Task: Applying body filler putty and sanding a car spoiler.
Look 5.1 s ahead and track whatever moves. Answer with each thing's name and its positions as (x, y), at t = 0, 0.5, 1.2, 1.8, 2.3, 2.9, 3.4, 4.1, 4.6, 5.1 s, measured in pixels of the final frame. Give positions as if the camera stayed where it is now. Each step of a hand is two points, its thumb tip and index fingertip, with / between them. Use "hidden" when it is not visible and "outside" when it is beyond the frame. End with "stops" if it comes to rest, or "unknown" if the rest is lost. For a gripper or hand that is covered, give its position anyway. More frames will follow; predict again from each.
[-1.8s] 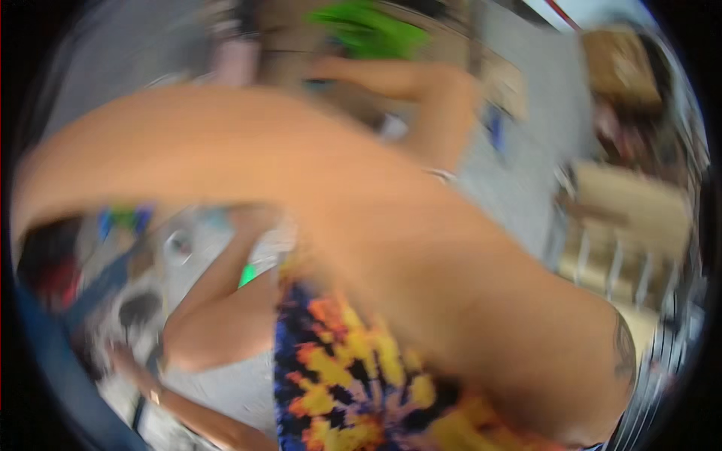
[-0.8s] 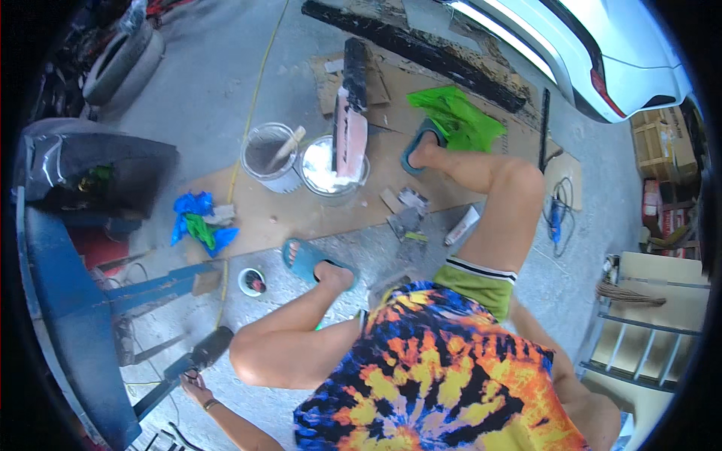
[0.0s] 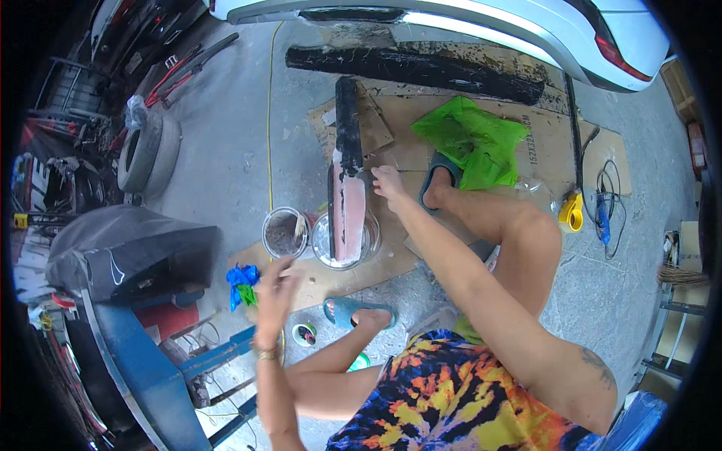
black spoiler piece with pink filler: (349, 160) (336, 174) (223, 253) (200, 275) (206, 272) (198, 282) (204, 298) (212, 300) (215, 298) (216, 294)
metal putty scraper with green grip: (437, 269) (437, 269) (437, 269) (437, 269) (422, 284) (400, 257) (347, 307) (353, 293) (358, 288) (358, 285)
left hand: (295, 276)/(291, 262) (339, 260)/(330, 250) (169, 265)/(177, 238) (166, 292)/(166, 265) (181, 286)/(181, 266) (204, 274)/(202, 267) (219, 292)/(212, 279) (226, 299)/(214, 282) (221, 298)/(212, 281) (215, 297)/(210, 279)
right hand: (370, 167)/(372, 169) (338, 179)/(336, 181) (286, 244)/(277, 224) (451, 282)/(462, 263) (432, 277)/(433, 271) (401, 261)/(385, 252) (356, 310)/(336, 294) (360, 302)/(340, 287) (367, 295)/(346, 279) (372, 290)/(348, 276)

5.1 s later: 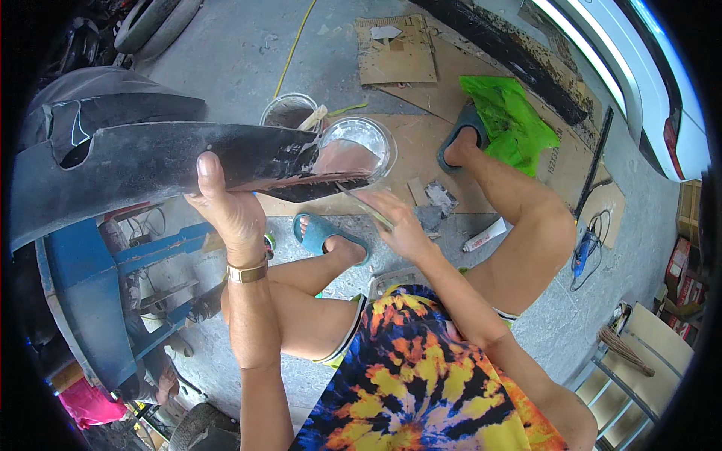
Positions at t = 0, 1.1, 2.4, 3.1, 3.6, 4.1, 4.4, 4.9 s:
black spoiler piece with pink filler: (197, 158) (211, 150) (213, 149) (213, 148) (214, 145) (213, 147) (207, 149) (202, 154)
metal putty scraper with green grip: (365, 206) (379, 202) (380, 200) (374, 201) (377, 199) (387, 200) (357, 210) (353, 206)
left hand: (197, 161)/(194, 137) (184, 149)/(195, 125) (175, 145)/(186, 123) (173, 141)/(185, 122) (175, 138)/(186, 119) (176, 139)/(185, 122) (180, 145)/(187, 127) (181, 150)/(187, 132)
right hand: (375, 218)/(357, 192) (385, 215)/(370, 189) (387, 214)/(370, 188) (388, 213)/(370, 187) (392, 211)/(373, 186) (395, 214)/(380, 190) (371, 222)/(348, 195) (364, 221)/(342, 193)

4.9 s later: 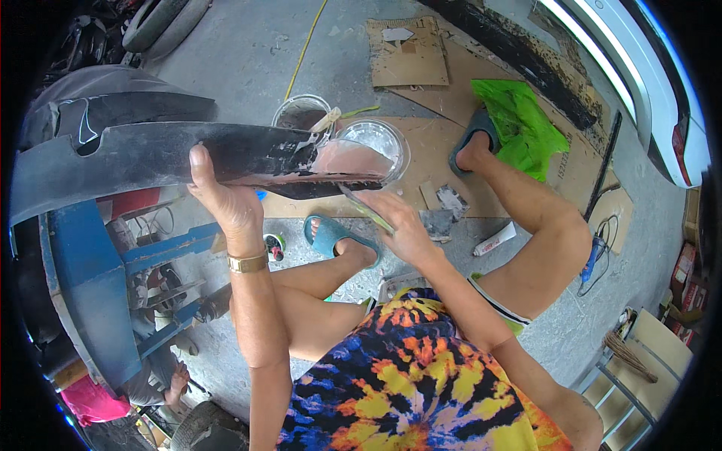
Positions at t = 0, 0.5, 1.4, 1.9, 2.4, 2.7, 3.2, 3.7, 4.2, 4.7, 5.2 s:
metal putty scraper with green grip: (367, 210) (366, 209) (383, 205) (385, 205) (398, 204) (397, 204) (402, 204) (401, 209) (392, 212) (394, 211) (394, 205)
right hand: (378, 224)/(356, 196) (375, 226)/(357, 195) (392, 222)/(374, 193) (397, 220)/(381, 193) (404, 219)/(390, 191) (403, 216)/(389, 191) (409, 219)/(397, 193) (397, 218)/(384, 196) (387, 218)/(375, 196) (392, 219)/(378, 195) (402, 220)/(389, 193)

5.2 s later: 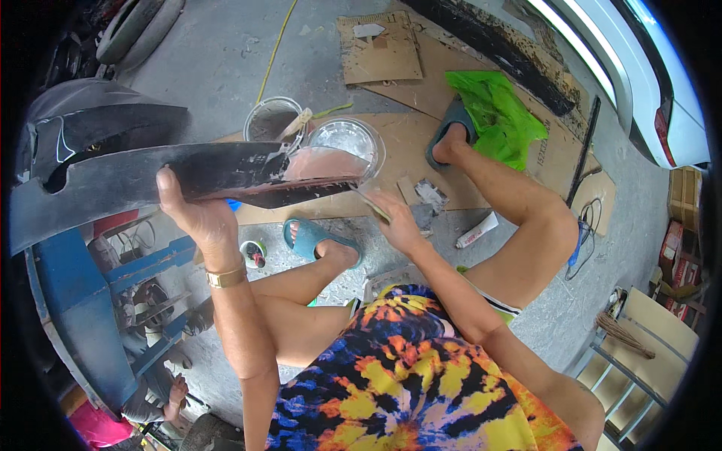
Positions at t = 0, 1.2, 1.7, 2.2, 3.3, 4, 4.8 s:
black spoiler piece with pink filler: (192, 174) (195, 171) (171, 182) (186, 181) (183, 78) (214, 85) (232, 127)
metal putty scraper with green grip: (371, 204) (383, 199) (417, 214) hidden (412, 222) stops
left hand: (155, 177)/(173, 151) (148, 175)/(161, 149) (108, 197)/(123, 159) (105, 190)/(123, 150) (153, 96)/(193, 69) (184, 91)/(230, 75) (203, 112)/(236, 92)
right hand: (381, 219)/(366, 192) (385, 213)/(382, 192) (417, 215)/(434, 191) (385, 259)/(388, 224) (265, 188)/(252, 145) (268, 163)/(262, 131) (269, 110)/(262, 129)

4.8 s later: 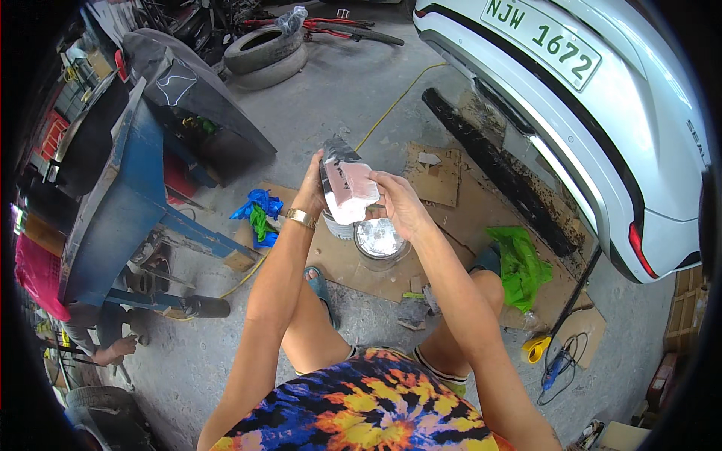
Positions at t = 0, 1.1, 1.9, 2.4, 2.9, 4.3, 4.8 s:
black spoiler piece with pink filler: (343, 174) (337, 141) (337, 137) (341, 137) (340, 133) (359, 142) (349, 143)
left hand: (324, 157)/(348, 158) (331, 145)/(337, 138) (323, 150)/(333, 136) (320, 150)/(330, 134) (323, 153)/(328, 127) (338, 160)/(341, 127) (330, 158)/(331, 126)
right hand: (376, 172)/(364, 181) (381, 209)/(380, 210) (388, 204)/(381, 206) (376, 221)/(387, 223) (399, 207)/(413, 210) (413, 157)/(416, 170) (372, 184)/(372, 189)

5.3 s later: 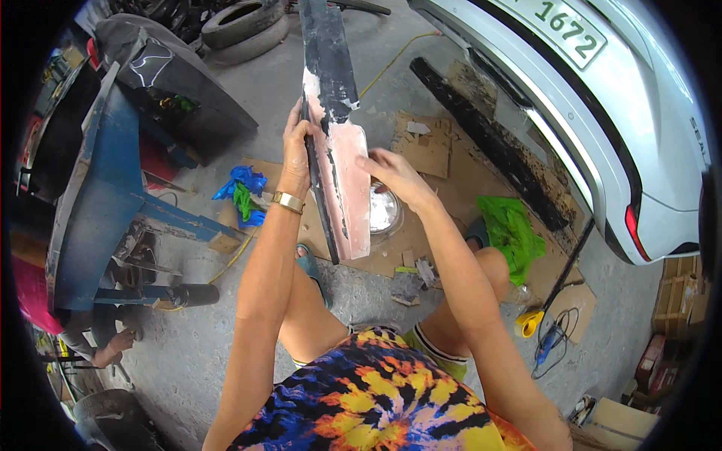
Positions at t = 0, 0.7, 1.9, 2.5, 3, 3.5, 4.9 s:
black spoiler piece with pink filler: (334, 116) (310, 130) (399, 196) (411, 190) stops
metal putty scraper with green grip: (406, 282) (406, 282) (406, 282) (406, 282) (406, 282) (406, 282) (421, 304)
putty-stained metal scraper: (426, 272) (426, 272) (426, 272) (426, 272) (426, 272) (426, 272) (360, 310)
left hand: (312, 128)/(312, 99) (298, 136)/(296, 132) (387, 189)/(391, 182) (366, 201)/(367, 184) (336, 228)/(332, 198) (358, 273)/(356, 254) (358, 309)/(358, 303)
right hand: (357, 165)/(359, 168) (388, 237)/(387, 220) (476, 247)/(479, 230) (452, 242)/(452, 225) (409, 283)/(418, 273) (403, 285)/(415, 273) (432, 294)/(437, 285)

